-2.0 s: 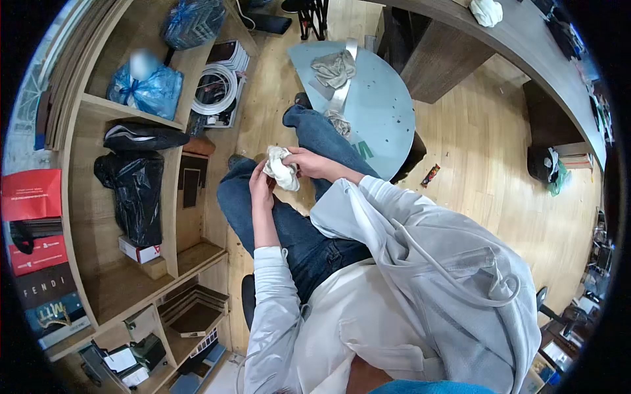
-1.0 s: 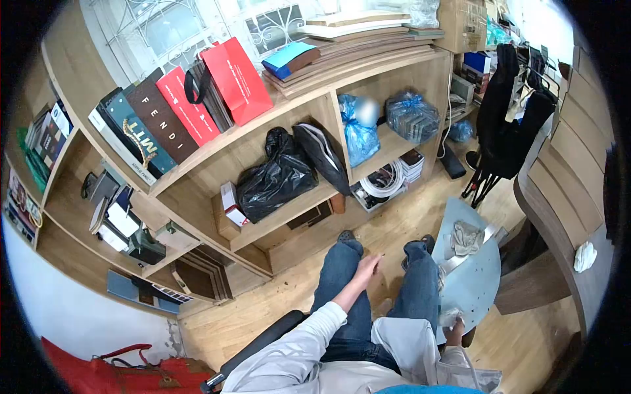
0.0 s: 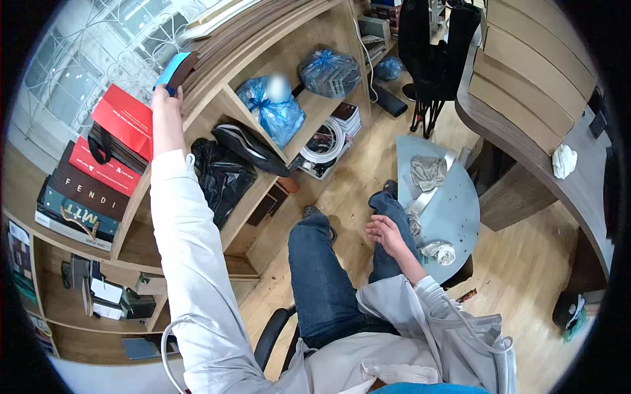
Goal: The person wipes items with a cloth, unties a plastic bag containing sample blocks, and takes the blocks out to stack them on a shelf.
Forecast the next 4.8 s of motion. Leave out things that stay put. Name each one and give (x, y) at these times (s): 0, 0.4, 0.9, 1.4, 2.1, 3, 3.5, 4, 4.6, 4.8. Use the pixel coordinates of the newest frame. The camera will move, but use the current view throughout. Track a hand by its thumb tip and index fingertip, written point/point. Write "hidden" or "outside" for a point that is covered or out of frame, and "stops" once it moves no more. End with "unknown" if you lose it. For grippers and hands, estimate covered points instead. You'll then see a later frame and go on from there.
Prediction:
blue labelled sample block: (175, 73) (172, 88) (352, 219) (343, 240) (355, 241) (365, 217) (340, 132) (312, 99) (317, 98) (317, 98)
left hand: (162, 81)/(164, 86) (163, 117)/(169, 112) (336, 245)/(327, 223) (323, 234)/(324, 223) (346, 239)/(350, 240) (344, 245)/(350, 243) (328, 220)/(331, 213) (342, 186)/(344, 186) (329, 58)/(325, 51) (328, 69)/(325, 65)
right hand: (377, 221)/(374, 217) (377, 220)/(372, 216) (371, 214)/(363, 203) (368, 224)/(357, 223) (376, 237)/(368, 242) (387, 228)/(378, 229) (359, 131)/(357, 130) (326, 99)/(326, 100) (365, 124)/(362, 127) (365, 101)/(362, 104)

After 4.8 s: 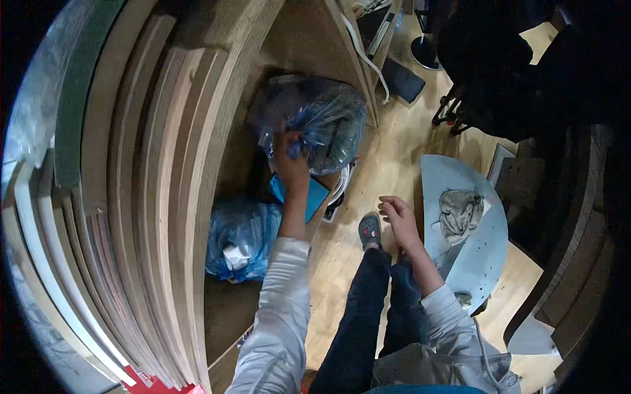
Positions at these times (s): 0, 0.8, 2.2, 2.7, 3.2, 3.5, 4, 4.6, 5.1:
blue plastic bag of sample blocks: (311, 123) (315, 119) (309, 121) (316, 113) (311, 133) (308, 130) (305, 139) stops
left hand: (303, 141)/(294, 127) (295, 139)/(288, 135) (300, 149)/(289, 143) (298, 149)/(293, 147) (300, 146)/(297, 142) (293, 132)/(287, 129) (289, 144)/(280, 141) (291, 140)/(289, 135) (292, 134)/(288, 130)
right hand: (386, 204)/(381, 201) (316, 132)/(317, 123) (302, 146)/(309, 134) (307, 144)/(308, 137) (304, 132)/(302, 131) (300, 131)/(300, 130) (298, 125)/(298, 126) (303, 140)/(301, 132) (305, 137)/(303, 132)

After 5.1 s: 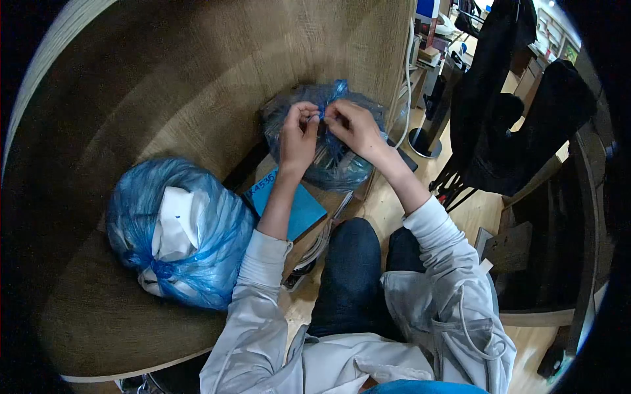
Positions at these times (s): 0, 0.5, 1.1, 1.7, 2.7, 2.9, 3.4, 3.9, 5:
blue plastic bag of sample blocks: (325, 138) (328, 140) (327, 139) (329, 140) (354, 144) (352, 143) (351, 141) (355, 141) (360, 135)

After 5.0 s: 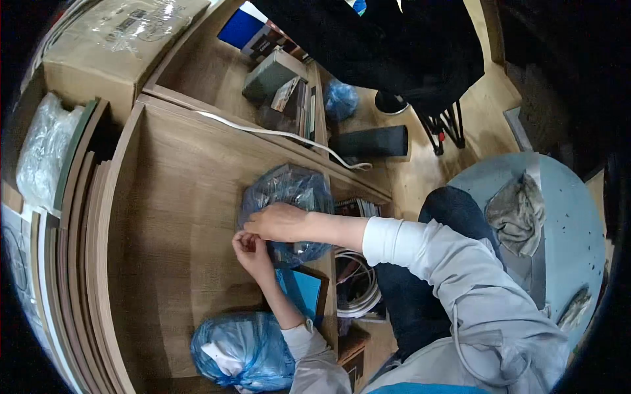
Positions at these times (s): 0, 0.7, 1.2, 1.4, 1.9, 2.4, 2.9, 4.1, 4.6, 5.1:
blue plastic bag of sample blocks: (287, 212) (290, 208) (284, 208) (281, 209) (268, 228) (266, 235) (263, 240) (263, 247) (258, 263) (255, 261)
left hand: (256, 235)/(248, 231) (252, 231)/(241, 229) (251, 232)/(242, 229) (251, 234)/(238, 231) (252, 238)/(242, 235) (252, 238)/(242, 234) (253, 241)/(243, 232) (236, 242)/(231, 241) (202, 274)/(200, 266) (188, 281)/(192, 271)
right hand: (260, 238)/(252, 231) (257, 234)/(249, 233) (260, 234)/(252, 230) (259, 236)/(251, 232) (265, 235)/(256, 230) (259, 239)/(252, 234) (253, 225)/(246, 218) (273, 225)/(249, 223) (358, 262)/(351, 264) (320, 220)/(319, 201)

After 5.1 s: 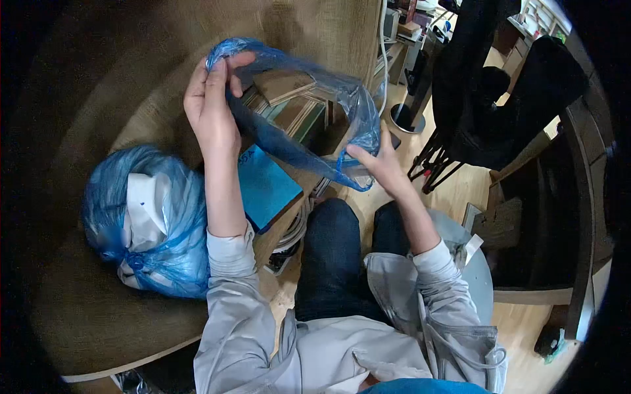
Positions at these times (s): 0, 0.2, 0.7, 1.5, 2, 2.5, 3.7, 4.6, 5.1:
blue plastic bag of sample blocks: (301, 114) (297, 114) (316, 113) (297, 110) (280, 103) (285, 97) (271, 106) (283, 112) (303, 114)
left hand: (221, 61)/(239, 56) (235, 61)/(245, 54) (326, 128)/(339, 109) (259, 99)/(247, 76) (219, 76)/(215, 61) (228, 85)/(222, 64) (210, 91)/(210, 71) (231, 77)/(226, 64) (263, 72)/(264, 69)
right hand: (366, 138)/(378, 125) (348, 141)/(351, 131) (370, 148)/(366, 138) (280, 99)/(278, 83) (281, 73)/(285, 63) (286, 44)/(289, 41) (259, 71)/(261, 62) (332, 156)/(306, 113) (343, 150)/(339, 110)

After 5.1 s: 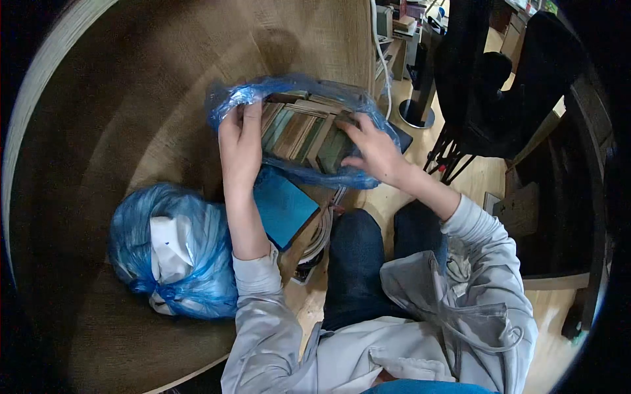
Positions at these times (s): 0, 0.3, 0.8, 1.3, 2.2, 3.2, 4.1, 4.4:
blue plastic bag of sample blocks: (306, 133) (312, 129) (299, 127) (291, 126) (289, 132) (301, 129) stops
left hand: (258, 99)/(260, 94) (279, 101)/(288, 103) (222, 94)/(237, 88) (197, 106)/(221, 96) (233, 111)/(232, 112) (234, 131)/(235, 126) (256, 128)/(258, 130) (279, 153)/(267, 155)
right hand: (351, 161)/(342, 122) (365, 131)/(354, 105) (324, 102)/(314, 93) (290, 91)/(289, 83) (241, 112)/(240, 104) (263, 117)/(270, 102) (304, 115)/(295, 103) (353, 148)/(336, 122)

